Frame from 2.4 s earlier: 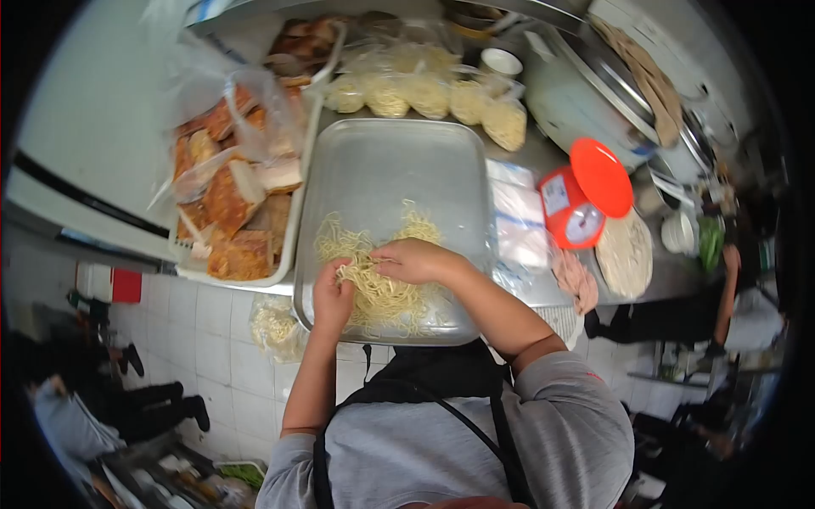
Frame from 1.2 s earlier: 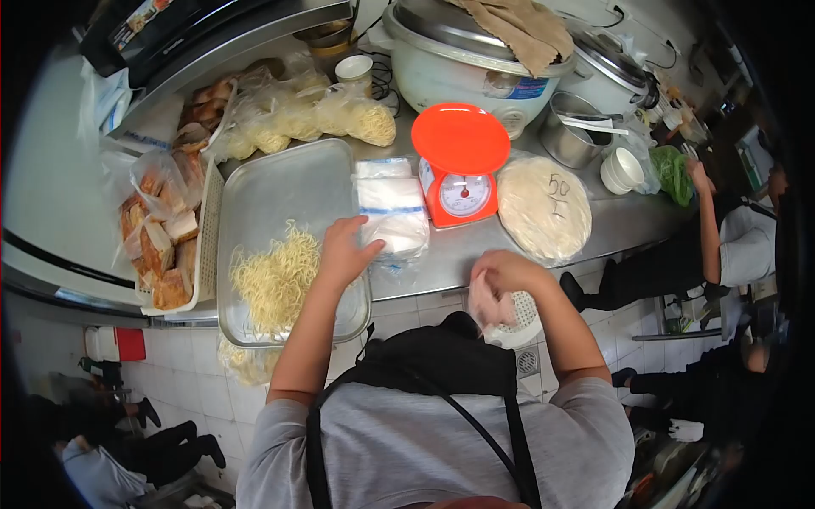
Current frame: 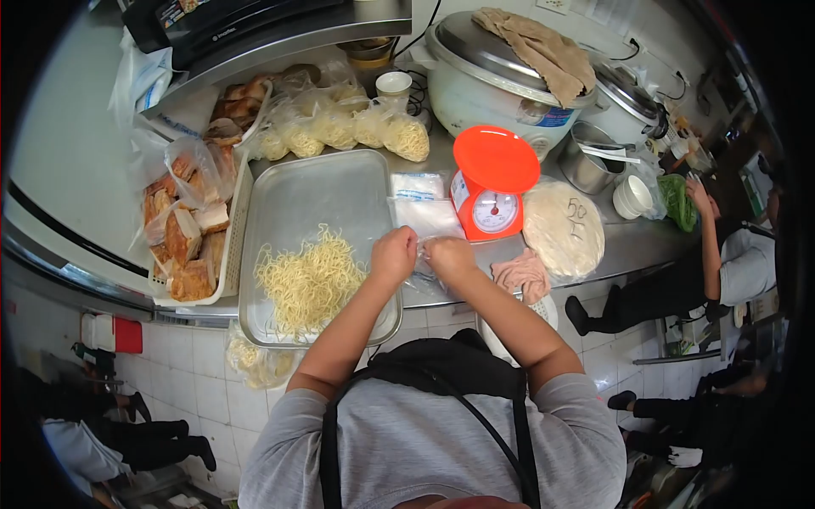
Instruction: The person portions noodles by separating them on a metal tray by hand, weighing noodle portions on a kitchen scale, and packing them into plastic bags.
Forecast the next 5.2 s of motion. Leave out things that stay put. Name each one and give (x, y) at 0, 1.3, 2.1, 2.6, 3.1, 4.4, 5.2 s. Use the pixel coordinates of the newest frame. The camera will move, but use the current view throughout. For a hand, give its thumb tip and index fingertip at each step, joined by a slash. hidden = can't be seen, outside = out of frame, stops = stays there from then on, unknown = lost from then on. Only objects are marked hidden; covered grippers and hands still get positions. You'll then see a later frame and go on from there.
small clear plastic bag: (424, 255) (435, 254) (427, 241) (356, 253) (351, 293) (333, 284) (293, 286)
pile of loose yellow noodles: (309, 280) (309, 280) (309, 280) (309, 280) (309, 280) (309, 280) (298, 292)
left hand: (413, 241)/(410, 239) (432, 251)/(429, 249) (396, 230)/(399, 231) (338, 211)/(340, 212) (341, 249)/(342, 250) (324, 285)/(319, 269) (220, 313)/(220, 308)
right hand: (432, 255)/(433, 254) (449, 251)/(444, 246) (415, 287)/(426, 255) (453, 267)/(452, 242) (377, 280)/(374, 282) (318, 282)/(310, 279) (295, 308)/(268, 275)

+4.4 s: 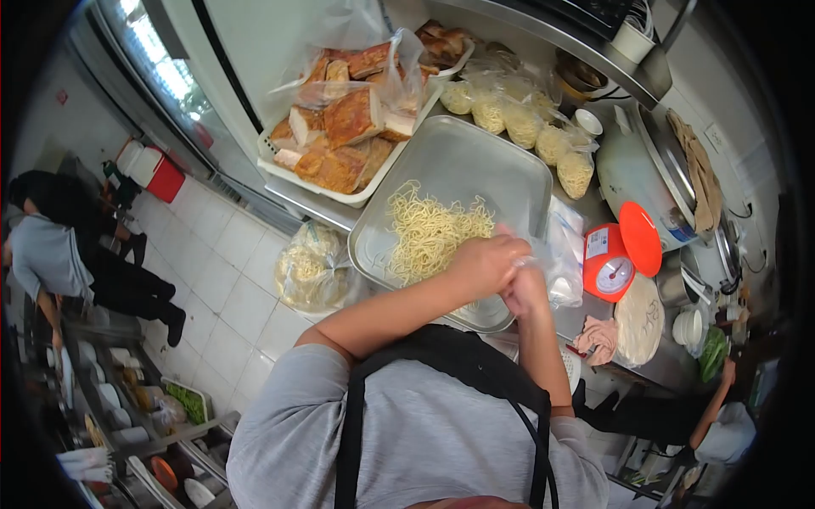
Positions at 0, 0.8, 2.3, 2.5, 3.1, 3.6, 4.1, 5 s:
small clear plastic bag: (525, 265) (445, 238) (758, 167) (762, 195) (662, 246) (671, 247) (695, 253) (608, 306)
pile of loose yellow noodles: (433, 234) (426, 242) (457, 242) (456, 239) (451, 240) (452, 241) (481, 246) (442, 250)
handful of yellow noodles: hidden hidden (705, 138) (722, 168) (632, 225) (634, 229) (637, 238) (637, 238)
handful of yellow noodles: hidden hidden hidden hidden hidden hidden (513, 246) (526, 158)
left hand: (517, 260)/(523, 245) (376, 221)/(376, 216) (441, 238)/(432, 232) (442, 238)/(432, 232) (446, 244)/(429, 237) (461, 246)/(436, 229) (511, 275)/(517, 246) (526, 161)/(526, 147)
right hand: (509, 254)/(497, 246) (435, 259)/(422, 212) unknown

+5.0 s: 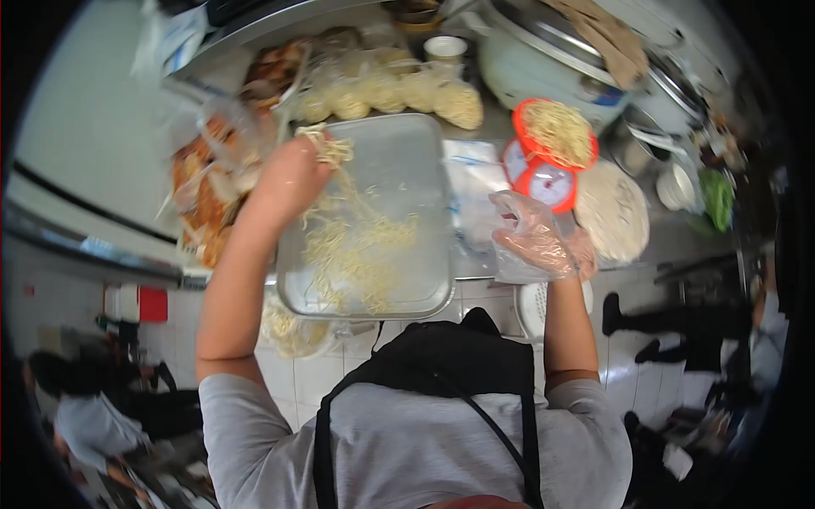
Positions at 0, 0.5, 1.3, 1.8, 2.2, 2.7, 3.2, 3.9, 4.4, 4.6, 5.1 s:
small clear plastic bag: (530, 238) (595, 260) (616, 256) (610, 258) (621, 247) (612, 139) (593, 130) (603, 126) (576, 125) (584, 121) (577, 102)
handful of yellow noodles: (558, 131) (558, 131) (558, 131) (558, 131) (558, 131) (551, 136) (553, 152) (550, 142) (544, 143) (560, 133) (559, 109)
handful of yellow noodles: (331, 155) (533, 27) (573, 119) (573, 118) hidden hidden hidden hidden hidden hidden hidden
left hand: (330, 159)/(327, 144) (541, 6)/outside (580, 116)/(569, 101) (580, 118)/(563, 96) (596, 120)/(576, 95) (559, 84)/(553, 100) (559, 102)/(549, 110) (565, 107)/(561, 103) (533, 120)/(522, 121) (532, 117)/(521, 114) (544, 130)/(535, 131)
right hand: (502, 234)/(500, 198) (572, 243)/(576, 239) (567, 253)/(574, 246) (565, 251)/(568, 245) (584, 241)/(589, 225) (550, 148)/(570, 102) (554, 143)/(556, 126) (557, 137)/(554, 124) (562, 138)/(557, 130) (571, 137)/(572, 122) (564, 122)/(582, 88)

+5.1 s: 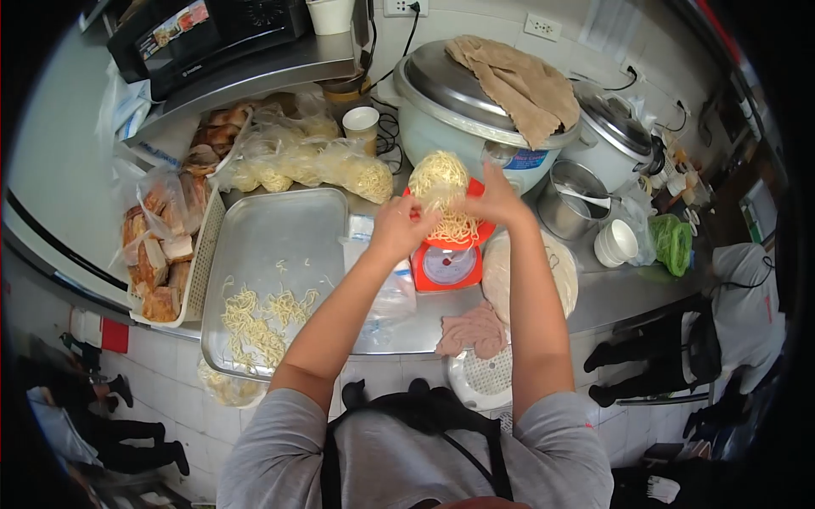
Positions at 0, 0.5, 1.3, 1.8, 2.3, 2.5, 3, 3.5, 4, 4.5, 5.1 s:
small clear plastic bag: (439, 182) (434, 177) (272, 266) (273, 264) (289, 260) (317, 248) (395, 185) (408, 193) stops
handful of yellow noodles: (441, 186) (433, 174) (273, 270) (274, 268) (289, 267) (316, 254) (398, 190) (408, 193) stops
large plastic sack of noodle packs: (229, 386) (229, 386) (229, 386) (229, 386) (229, 386) (229, 386) (229, 386) (229, 386) (205, 368) (216, 361) (225, 363)
clear plastic noodle wrapper: hidden hidden hidden hidden hidden hidden hidden hidden hidden (222, 369) (244, 363)
large bundle of yellow noodles: hidden hidden hidden hidden hidden hidden hidden hidden hidden (222, 369) (244, 363)
left hand: (424, 210)/(416, 211) (434, 206)/(429, 209) (243, 228)/(238, 230) (242, 225)/(240, 225) (274, 230)/(259, 210) (315, 208)/(315, 205) (383, 151)/(388, 162) (256, 267)/(241, 259) (220, 376)/(200, 370) (200, 372)/(200, 366) (218, 374)/(202, 360)
right hand: (453, 198)/(483, 155) (437, 188)/(430, 194) (240, 205)/(253, 206) (258, 220)/(267, 208) (276, 232)/(281, 227) (303, 208)/(303, 194) (476, 246)/(466, 234) (344, 239)/(327, 223) (226, 407)/(224, 403) (226, 371)/(226, 358) (238, 348)/(241, 333)

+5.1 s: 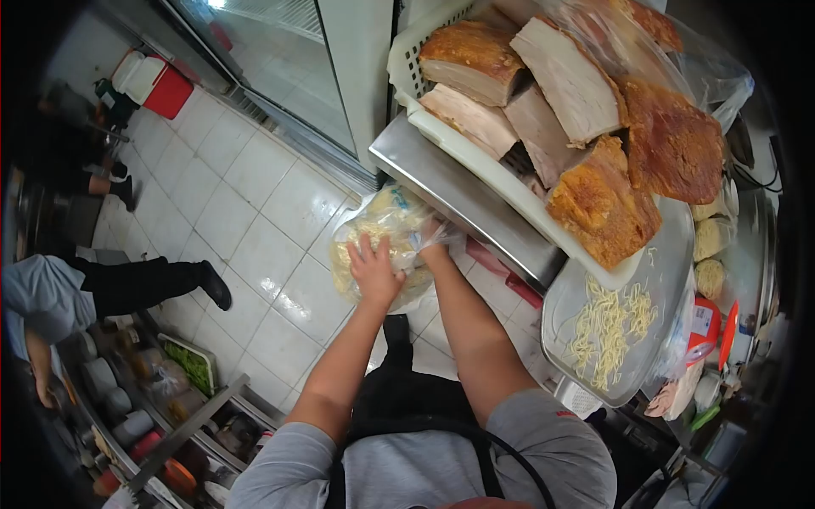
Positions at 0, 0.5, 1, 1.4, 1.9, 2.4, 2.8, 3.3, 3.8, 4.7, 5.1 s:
large plastic sack of noodle packs: (388, 242) (391, 248) (395, 255) (411, 271) (438, 290) stops
clear plastic noodle wrapper: (407, 252) (408, 267) (422, 357) (613, 412) (674, 290) (673, 289) (685, 307) (664, 306) (650, 294) (694, 244) (735, 228)
large bundle of yellow noodles: (407, 252) (407, 268) (421, 355) (609, 408) (671, 287) (667, 286) (672, 312) (655, 312) (643, 296) (644, 285) (644, 285)
left hand: (400, 274)/(386, 238) (381, 226)/(383, 208) (398, 231)/(400, 220) (413, 262)/(404, 234) (677, 307)/(682, 285) (674, 284)/(677, 268) (707, 273)/(703, 272) (691, 294)/(687, 293) (666, 323)/(657, 308) (696, 241)/(696, 240) (750, 249)/(750, 241)
right hand: (413, 227)/(430, 211) (416, 299)/(420, 284) (453, 390)/(459, 374) (630, 440)/(655, 423) (676, 278)/(674, 256) (680, 311)/(678, 294) (693, 308)/(702, 292) (686, 265)/(688, 256) (667, 254)/(667, 249) (699, 265)/(694, 256) (730, 236)/(720, 222)

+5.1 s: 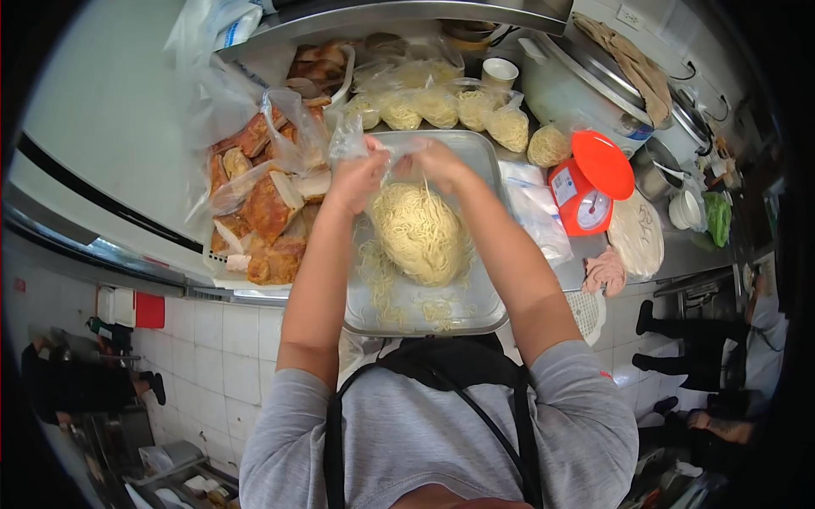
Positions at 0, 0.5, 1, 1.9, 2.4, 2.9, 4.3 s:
clear plastic noodle wrapper: (376, 155) (347, 170) (268, 356) (313, 345) hidden hidden hidden
left hand: (387, 152)/(378, 150) (349, 172)/(345, 164) (270, 351)/(266, 349) (313, 352)/(315, 355) (395, 254)/(396, 252) (412, 251)/(406, 228) (396, 241)/(387, 215)
right hand: (400, 153)/(394, 152) (423, 192)/(419, 158) (426, 230)/(412, 203) (425, 211)/(412, 184) (445, 231)/(442, 205) (434, 269)/(438, 226) (436, 244)/(441, 198)

